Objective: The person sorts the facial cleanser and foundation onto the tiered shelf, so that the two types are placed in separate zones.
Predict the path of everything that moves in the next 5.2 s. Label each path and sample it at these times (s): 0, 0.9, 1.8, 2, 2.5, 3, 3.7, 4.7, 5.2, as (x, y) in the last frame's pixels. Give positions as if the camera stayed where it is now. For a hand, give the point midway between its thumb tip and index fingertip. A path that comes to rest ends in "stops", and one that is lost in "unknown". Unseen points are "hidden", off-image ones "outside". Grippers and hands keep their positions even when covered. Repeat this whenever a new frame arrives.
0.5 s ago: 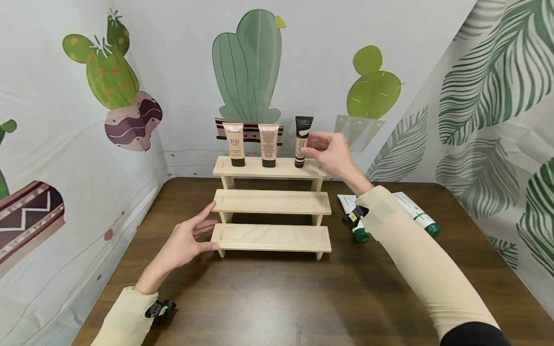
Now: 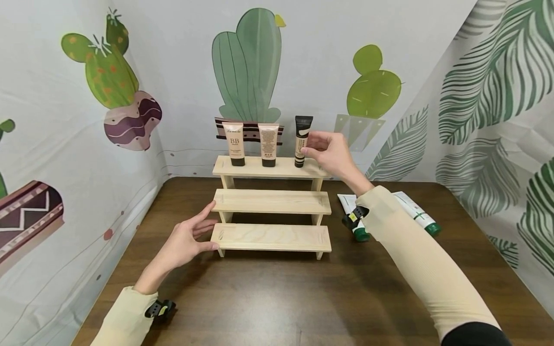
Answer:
white cleanser tube with green cap: (350, 209) (350, 209) (350, 209) (350, 209) (350, 209) (350, 209) (358, 219) (360, 234) (361, 233)
right hand: (304, 144) (322, 158) (361, 204) (365, 212) (369, 217) (363, 217) (358, 216) (364, 235) (363, 231)

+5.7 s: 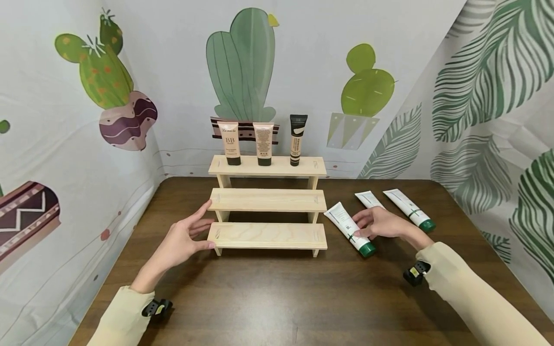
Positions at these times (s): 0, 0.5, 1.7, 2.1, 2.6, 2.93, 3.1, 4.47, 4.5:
white cleanser tube with green cap: (350, 229) (349, 228) (353, 218) (353, 212) (346, 204) (333, 198) (325, 197) (253, 175) (252, 175)
right hand: (355, 228) (355, 229) (359, 223) (358, 219) (348, 211) (335, 206) (327, 204) (257, 181) (256, 180)

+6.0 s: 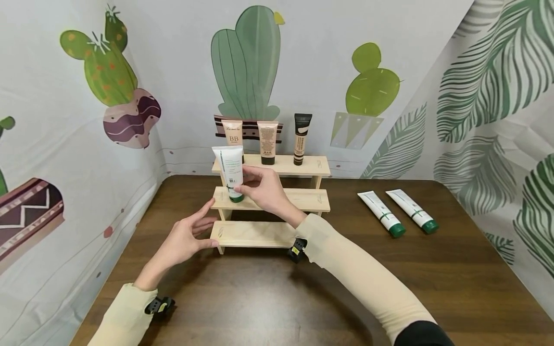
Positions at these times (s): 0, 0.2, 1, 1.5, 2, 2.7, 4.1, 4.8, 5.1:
right hand: (236, 177) (236, 177) (253, 186) (304, 208) (356, 211) (389, 210) (384, 211) stops

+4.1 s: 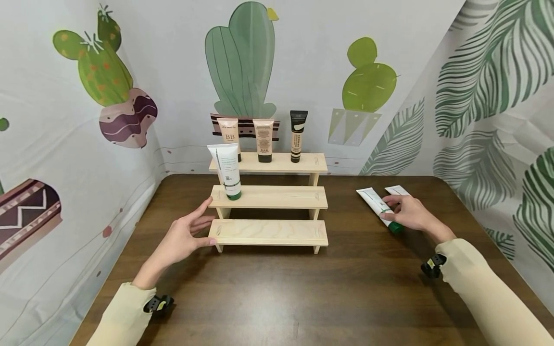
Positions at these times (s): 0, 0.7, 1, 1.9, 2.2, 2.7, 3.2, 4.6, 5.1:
white cleanser tube with green cap: (379, 209) (377, 210) (375, 211) (374, 212) (375, 214) (373, 213) (371, 214) (359, 211) (357, 208)
right hand: (383, 208) (381, 212) (380, 210) (380, 210) (379, 210) (377, 211) (377, 213) (367, 213) (364, 211)

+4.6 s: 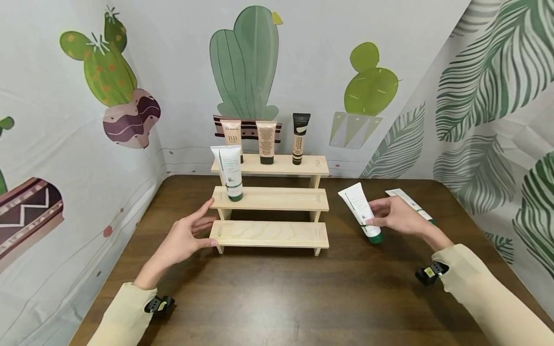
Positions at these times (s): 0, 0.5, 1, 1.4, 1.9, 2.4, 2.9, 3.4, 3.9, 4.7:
white cleanser tube with green cap: (363, 212) (360, 209) (360, 202) (348, 193) (316, 180) (285, 176) (273, 172) (269, 172) stops
right hand: (368, 215) (365, 213) (363, 206) (349, 198) (318, 185) (287, 180) (275, 175) (272, 175) stops

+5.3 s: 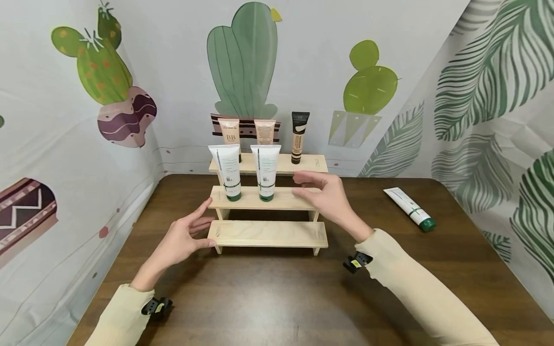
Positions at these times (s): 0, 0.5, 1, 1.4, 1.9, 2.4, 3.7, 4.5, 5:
white cleanser tube with green cap: (409, 209) (409, 209) (409, 209) (409, 209) (410, 207) (409, 206) (403, 216) (398, 218) (395, 220)
right hand: (294, 183) (340, 191) (380, 197) (410, 201) (416, 206) (414, 207) (409, 214) (401, 215) (397, 218)

